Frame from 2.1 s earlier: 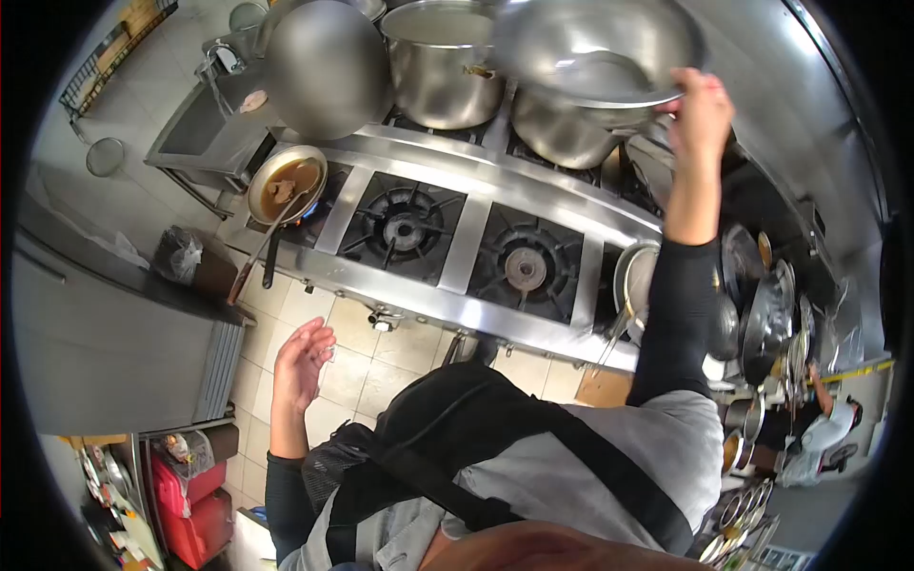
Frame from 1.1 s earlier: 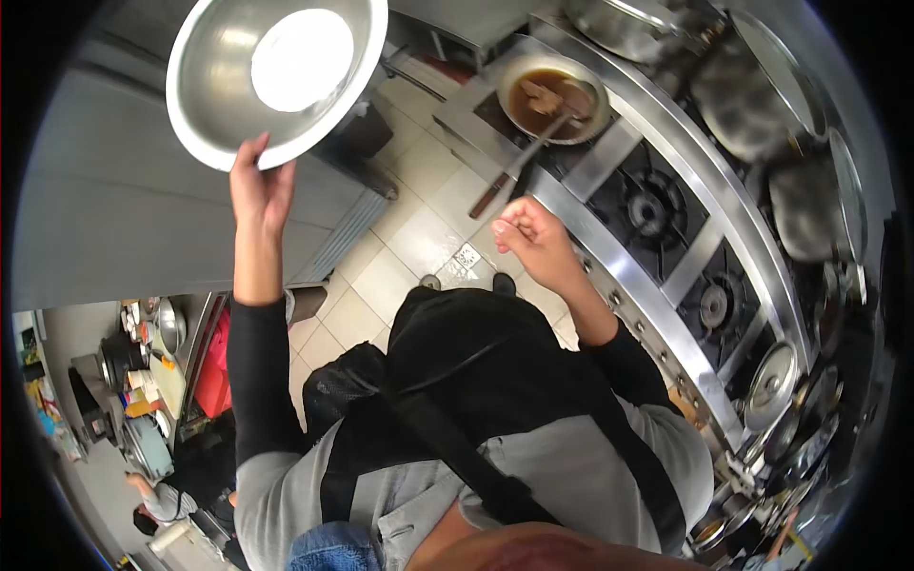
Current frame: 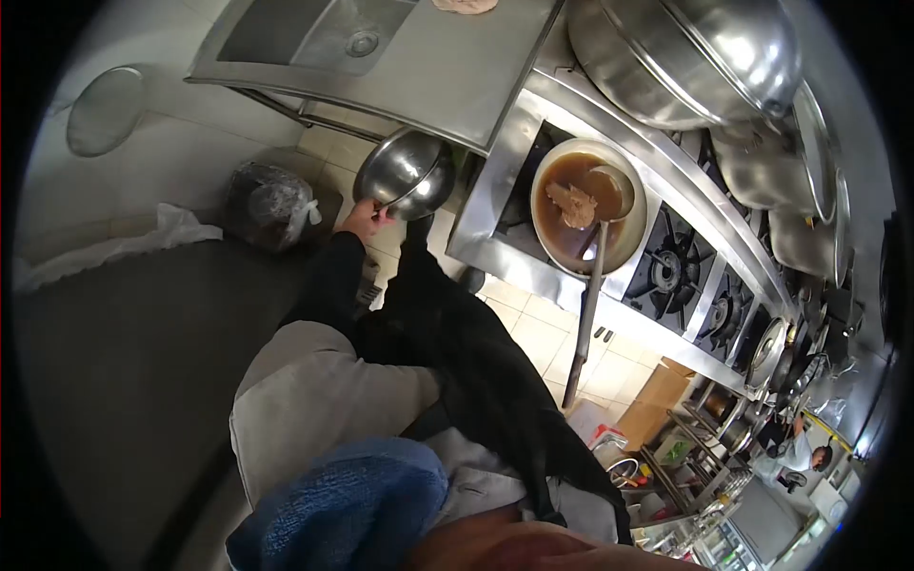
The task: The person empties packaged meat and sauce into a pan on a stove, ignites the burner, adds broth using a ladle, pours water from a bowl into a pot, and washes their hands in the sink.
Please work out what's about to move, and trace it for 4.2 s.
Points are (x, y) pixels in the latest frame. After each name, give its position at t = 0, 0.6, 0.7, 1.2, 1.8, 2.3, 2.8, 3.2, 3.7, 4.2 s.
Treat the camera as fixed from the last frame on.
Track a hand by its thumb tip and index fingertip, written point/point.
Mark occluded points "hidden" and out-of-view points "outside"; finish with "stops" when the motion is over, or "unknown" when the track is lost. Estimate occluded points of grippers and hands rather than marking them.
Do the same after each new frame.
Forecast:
small beige dishcloth: (466, 6) (466, 6) (466, 6) (466, 6) (466, 6) outside (498, 100) outside outside outside
left hand: (376, 204)/(383, 206) (425, 125)/(430, 127) (426, 123)/(431, 126) (395, 169)/(398, 172) (424, 55)/(439, 38) (392, 58)/(415, 56) outside outside outside outside
right hand: (584, 443)/(584, 446) (519, 386)/(519, 391) (511, 385)/(510, 391) (490, 362)/(489, 367) (438, 91)/(454, 79) outside (475, 76)/(507, 79) outside outside outside

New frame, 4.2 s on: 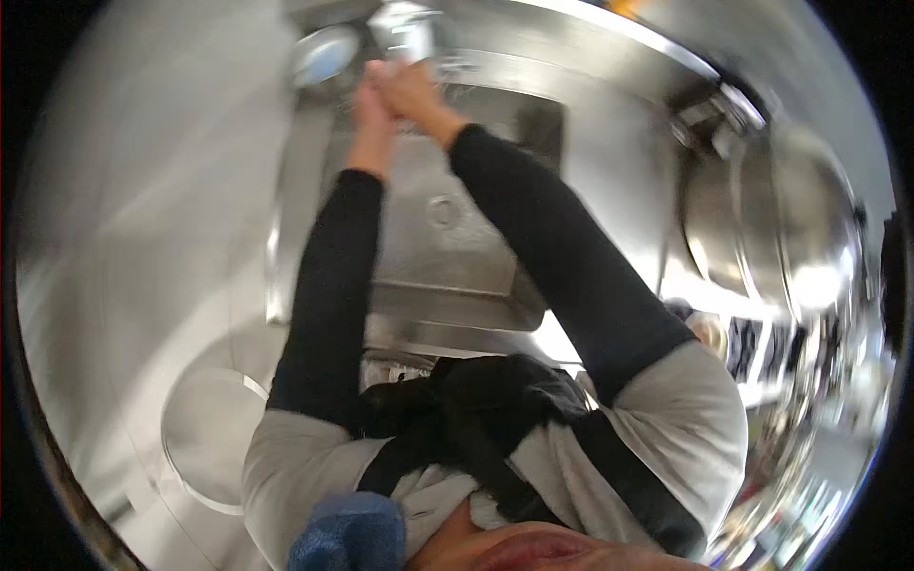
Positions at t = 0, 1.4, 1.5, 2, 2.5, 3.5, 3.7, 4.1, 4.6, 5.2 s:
small beige dishcloth: (388, 74) (512, 246) (529, 273) (602, 333) (598, 336) (696, 544) hidden hidden hidden hidden
blue hand towel: (620, 520) (620, 520) (620, 520) (620, 520) (620, 520) (620, 520) (628, 521) (638, 520) (629, 511) (629, 511)
left hand: (369, 69)/(386, 65) (489, 139)/(491, 133) (462, 105)/(455, 104) (523, 133)/(496, 107) (593, 348)/(617, 325) (754, 499)/(766, 497) (723, 526)/(724, 521) (657, 532)/(653, 527) (726, 466)/(724, 467) (744, 421)/(743, 418)
right hand: (374, 77)/(390, 71) (499, 269)/(496, 264) (518, 292)/(518, 281) (609, 340)/(608, 323) (627, 431)/(621, 423) (626, 525)/(619, 521) (641, 528)/(639, 519) (656, 534)/(656, 530) (678, 547)/(671, 552) (678, 534)/(670, 541)

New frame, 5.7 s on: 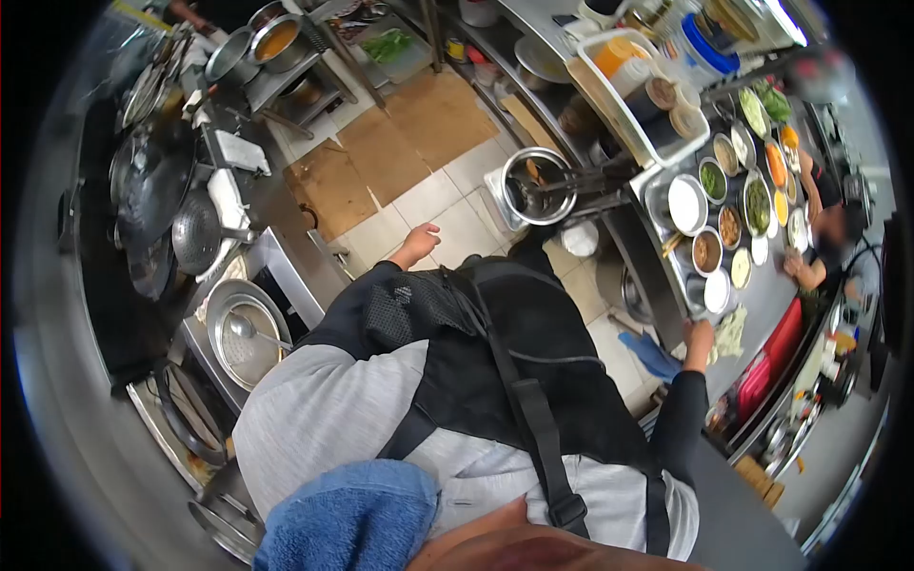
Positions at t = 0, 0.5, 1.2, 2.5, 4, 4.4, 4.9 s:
left hand: (438, 240)/(438, 231) (430, 245)/(432, 236) (437, 207)/(433, 205) (411, 208)/(412, 210) (412, 189)/(407, 191) (397, 161)/(393, 165) (379, 180)/(376, 184)
right hand: (686, 319)/(699, 327) (687, 321)/(700, 325) (691, 322)/(704, 327) (544, 288)/(541, 284) (516, 152)/(514, 156) (521, 133)/(513, 133) (541, 136)/(534, 138)

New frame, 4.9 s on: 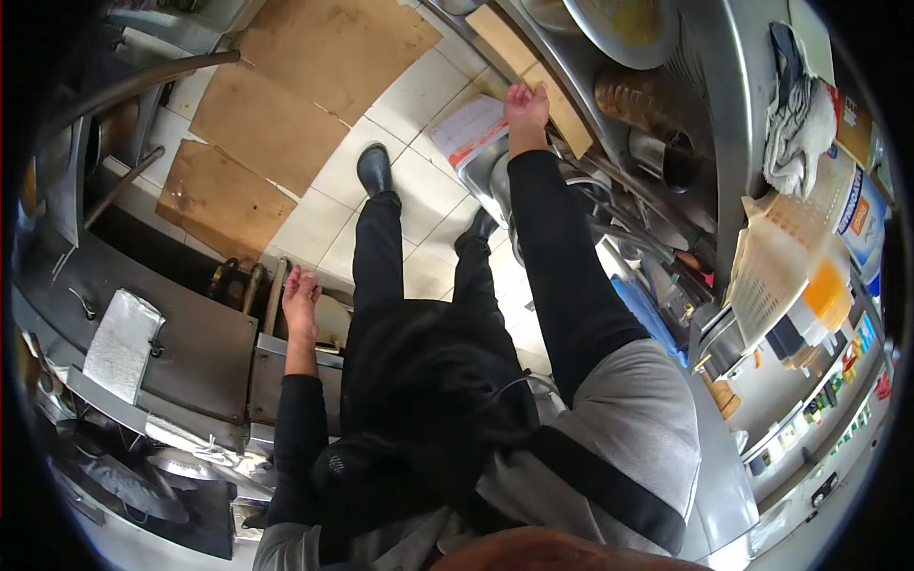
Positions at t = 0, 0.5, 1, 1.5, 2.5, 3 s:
flattened tan cardboard sheet: (531, 79) (535, 92) (526, 90) (528, 97) (404, 176) (239, 454)
steel pot holding ladles: (568, 211) (568, 211) (568, 211) (568, 211) (522, 289) (552, 207)
left hand: (306, 278)/(299, 268) (323, 268)/(314, 253) (507, 80)/(498, 84) (504, 93)/(498, 90) (299, 269)/(292, 239) (258, 562)/(244, 550)
right hand: (544, 87)/(530, 87) (537, 90)/(529, 88) (531, 105)/(520, 103) (586, 279)/(597, 282) (548, 307)/(546, 295) (565, 247)/(566, 231)

